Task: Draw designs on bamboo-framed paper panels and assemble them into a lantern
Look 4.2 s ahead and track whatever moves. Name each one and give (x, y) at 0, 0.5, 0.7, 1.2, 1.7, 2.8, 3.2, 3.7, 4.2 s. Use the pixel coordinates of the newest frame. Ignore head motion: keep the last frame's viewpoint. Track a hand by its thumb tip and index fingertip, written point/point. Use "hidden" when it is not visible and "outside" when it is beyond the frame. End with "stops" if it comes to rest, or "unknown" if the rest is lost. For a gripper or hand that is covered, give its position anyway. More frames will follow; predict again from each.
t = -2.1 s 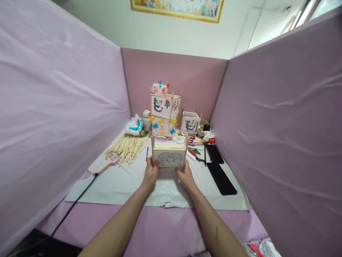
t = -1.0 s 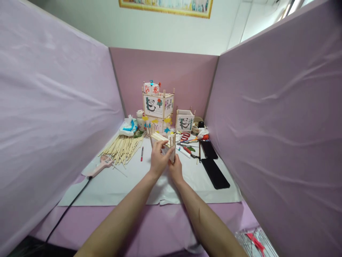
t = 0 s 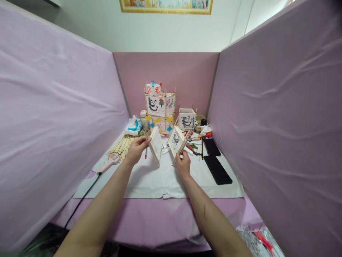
bamboo-framed panel with gray sketch: (155, 146) (146, 145) (138, 147) (156, 159) (147, 156) (157, 165) (146, 156) (145, 157) (143, 156)
bamboo-framed panda panel: (158, 143) (148, 145) (141, 146) (159, 158) (185, 162) (187, 166) (173, 152) (166, 158) (165, 158)
bamboo-framed butterfly panel: (175, 142) (175, 144) (171, 153) hidden hidden hidden hidden hidden hidden
bamboo-framed panel with colorful flowers: (180, 144) (176, 141) (172, 150) (170, 151) (168, 152) hidden hidden hidden hidden
left hand: (152, 140)/(151, 140) (138, 145)/(137, 144) (132, 150)/(132, 149) (145, 163)/(146, 165) (137, 153)/(138, 152) (171, 147)/(169, 148) (155, 139)/(155, 141) (149, 146)/(149, 145) (148, 148)/(149, 148)
right hand: (178, 153)/(177, 154) (182, 154)/(178, 151) (176, 160)/(173, 158) (166, 150)/(166, 144) (184, 149)/(176, 150) unknown

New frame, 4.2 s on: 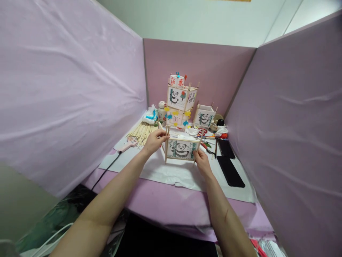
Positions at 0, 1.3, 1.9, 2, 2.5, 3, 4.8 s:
bamboo-framed panda panel: (182, 149) (181, 148) (183, 148) (184, 147) (190, 149) (184, 147) (146, 145)
left hand: (169, 137)/(169, 137) (169, 137)/(169, 138) (171, 137)/(169, 140) (173, 138)/(172, 140) (179, 151)/(175, 141) (171, 159)/(170, 159) (157, 149)/(160, 149)
right hand: (193, 150)/(190, 150) (192, 149)/(189, 149) (192, 153)/(194, 149) (193, 153)/(195, 149) (196, 152)/(196, 149) (195, 153)/(193, 150) (185, 158)/(184, 157)

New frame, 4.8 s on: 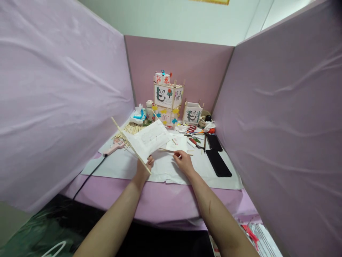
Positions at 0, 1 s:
bamboo-framed panel with gray sketch: (152, 137) (145, 136)
bamboo-framed panel with colorful flowers: (176, 143) (198, 133)
left hand: (146, 149)/(149, 148) (145, 151)/(141, 154)
right hand: (175, 155)/(173, 154) (208, 144)/(206, 144)

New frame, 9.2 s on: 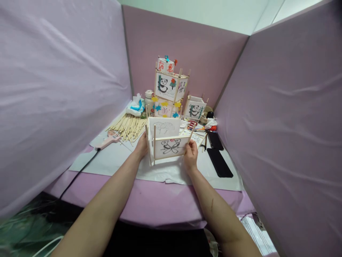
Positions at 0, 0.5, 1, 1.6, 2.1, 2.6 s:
bamboo-framed panel with gray sketch: (165, 128) (164, 127) (164, 127) (159, 121) (158, 120) (147, 127)
bamboo-framed panda panel: (150, 145) (151, 143) (152, 141) (154, 136) (157, 135) (157, 136)
bamboo-framed butterfly panel: (171, 147) (173, 145) (178, 148) (177, 144) hidden hidden

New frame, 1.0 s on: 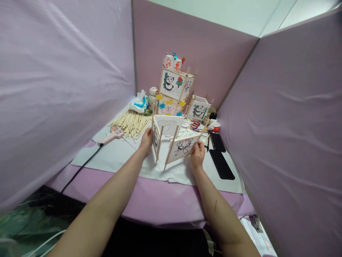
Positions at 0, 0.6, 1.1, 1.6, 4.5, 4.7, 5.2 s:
bamboo-framed panel with gray sketch: (168, 126) (163, 119) (163, 119) (152, 124) (162, 125) stops
bamboo-framed panda panel: (156, 139) (158, 134) (160, 133) (160, 134) (146, 132) (145, 132) (143, 134)
bamboo-framed butterfly panel: (183, 148) (182, 143) hidden hidden (160, 139) (160, 140) (158, 142)
left hand: (154, 129)/(156, 129) (151, 130)/(153, 131) (153, 132)/(151, 126) (153, 132)/(155, 133) (171, 149)/(175, 145) (171, 149)/(174, 144) (170, 152)/(173, 144)

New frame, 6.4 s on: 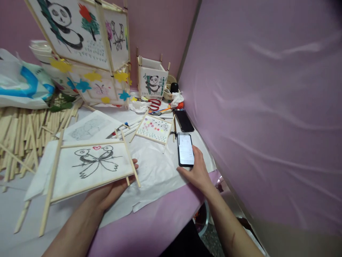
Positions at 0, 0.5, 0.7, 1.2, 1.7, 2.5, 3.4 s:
right hand: (182, 165)/(193, 145) (191, 157)/(191, 151) (194, 155)/(193, 147) (194, 159)/(192, 150) (191, 158)/(194, 150) (191, 158)/(191, 153) (187, 158)/(192, 149)

